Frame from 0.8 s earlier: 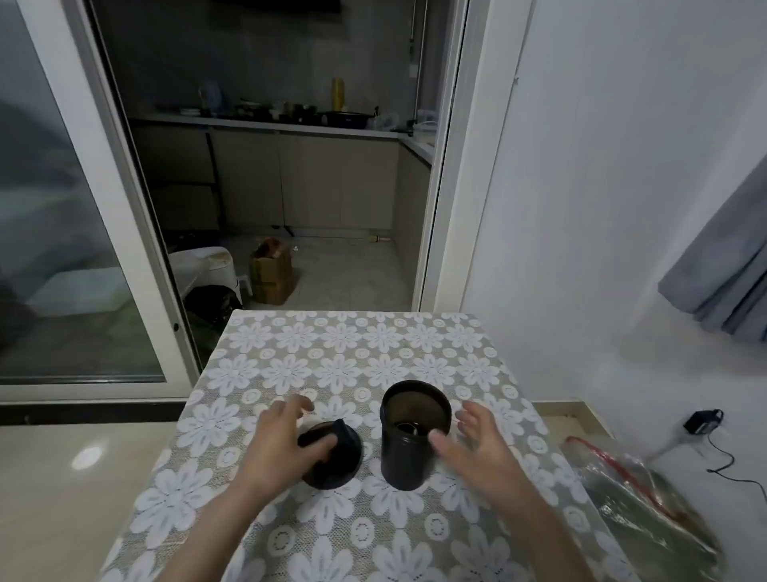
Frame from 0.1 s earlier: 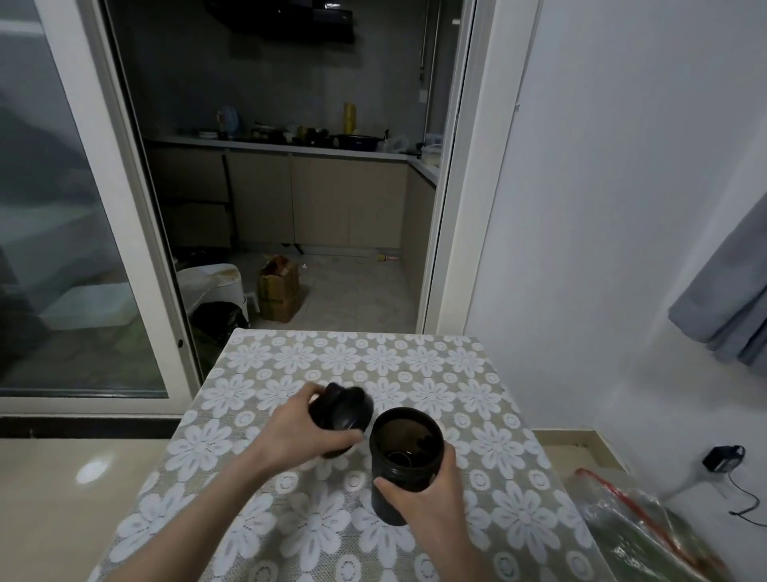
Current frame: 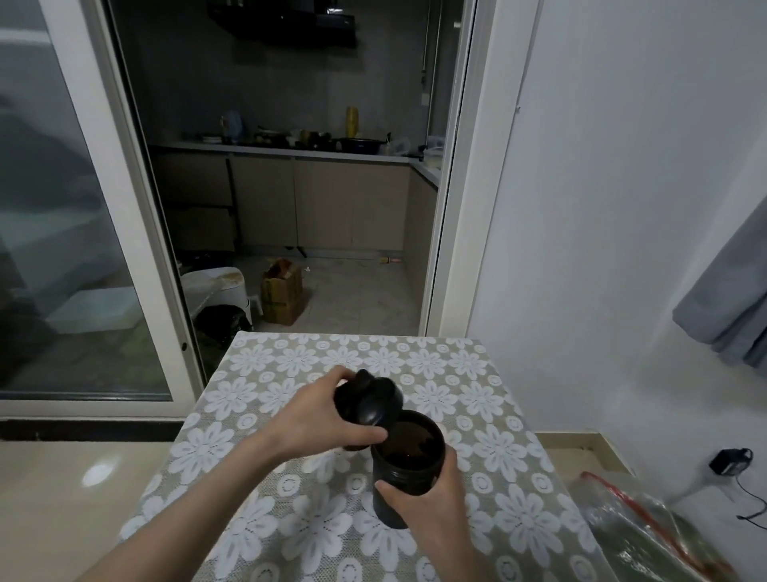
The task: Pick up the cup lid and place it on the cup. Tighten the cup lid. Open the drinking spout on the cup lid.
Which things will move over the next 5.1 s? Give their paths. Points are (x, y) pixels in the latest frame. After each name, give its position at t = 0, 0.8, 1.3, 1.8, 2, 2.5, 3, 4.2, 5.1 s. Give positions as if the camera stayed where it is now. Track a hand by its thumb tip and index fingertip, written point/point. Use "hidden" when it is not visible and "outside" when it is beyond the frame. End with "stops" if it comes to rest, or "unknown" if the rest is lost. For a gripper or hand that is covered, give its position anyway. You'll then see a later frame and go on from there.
black shaker cup: (405, 472) (405, 484) (405, 481) (407, 481) (405, 482) (404, 481) (405, 481) (443, 423) (442, 421)
black flip-top cup lid: (368, 404) (418, 436) (412, 436) (420, 439) (415, 437) (416, 440) (413, 439) (458, 329) (453, 334)
left hand: (385, 436)/(367, 377) (427, 475)/(411, 410) (374, 444)/(440, 410) (448, 423)/(403, 416) (419, 442)/(428, 396) (423, 404)/(430, 414) (400, 426)/(431, 407) (434, 302)/(430, 267) (421, 337)/(399, 289)
right hand: (373, 488)/(419, 434) (375, 483)/(418, 440) (372, 487)/(416, 440) (373, 486)/(419, 439) (372, 486)/(420, 443) (373, 487)/(419, 441) (371, 489)/(417, 439) (410, 397)/(437, 349) (408, 390)/(445, 352)

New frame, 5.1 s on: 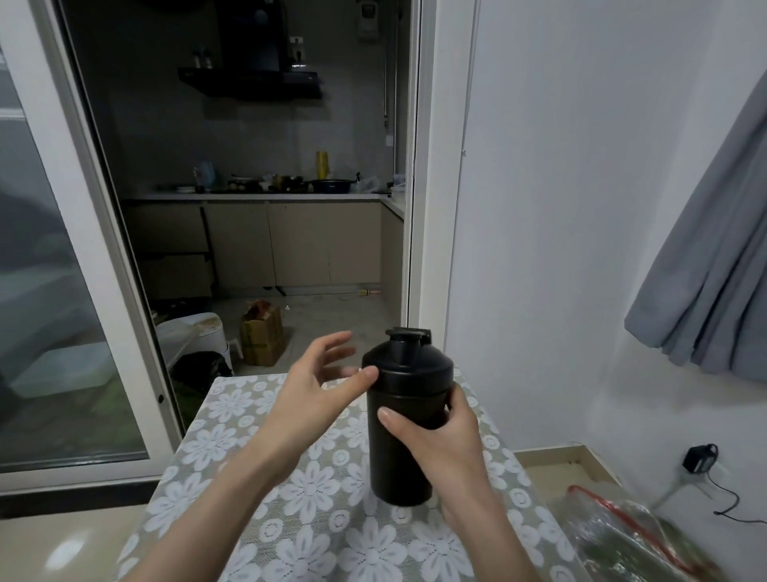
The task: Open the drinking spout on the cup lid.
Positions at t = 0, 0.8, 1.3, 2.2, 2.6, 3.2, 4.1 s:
black shaker cup: (404, 443) (380, 470) (380, 466) (370, 475) (367, 489) (378, 476) (360, 530)
black flip-top cup lid: (407, 361) (373, 377) (381, 379) (369, 384) (364, 397) (375, 395) (361, 471)
left hand: (379, 366)/(358, 325) (379, 415)/(377, 355) (413, 406)/(374, 351) (379, 387)/(390, 360) (370, 402)/(389, 377) (369, 404)/(371, 379) (359, 493)/(353, 450)
right hand: (372, 417)/(406, 378) (355, 453)/(373, 398) (345, 451)/(384, 396) (347, 468)/(368, 403) (345, 484)/(364, 415) (354, 469)/(379, 406) (341, 535)/(367, 471)

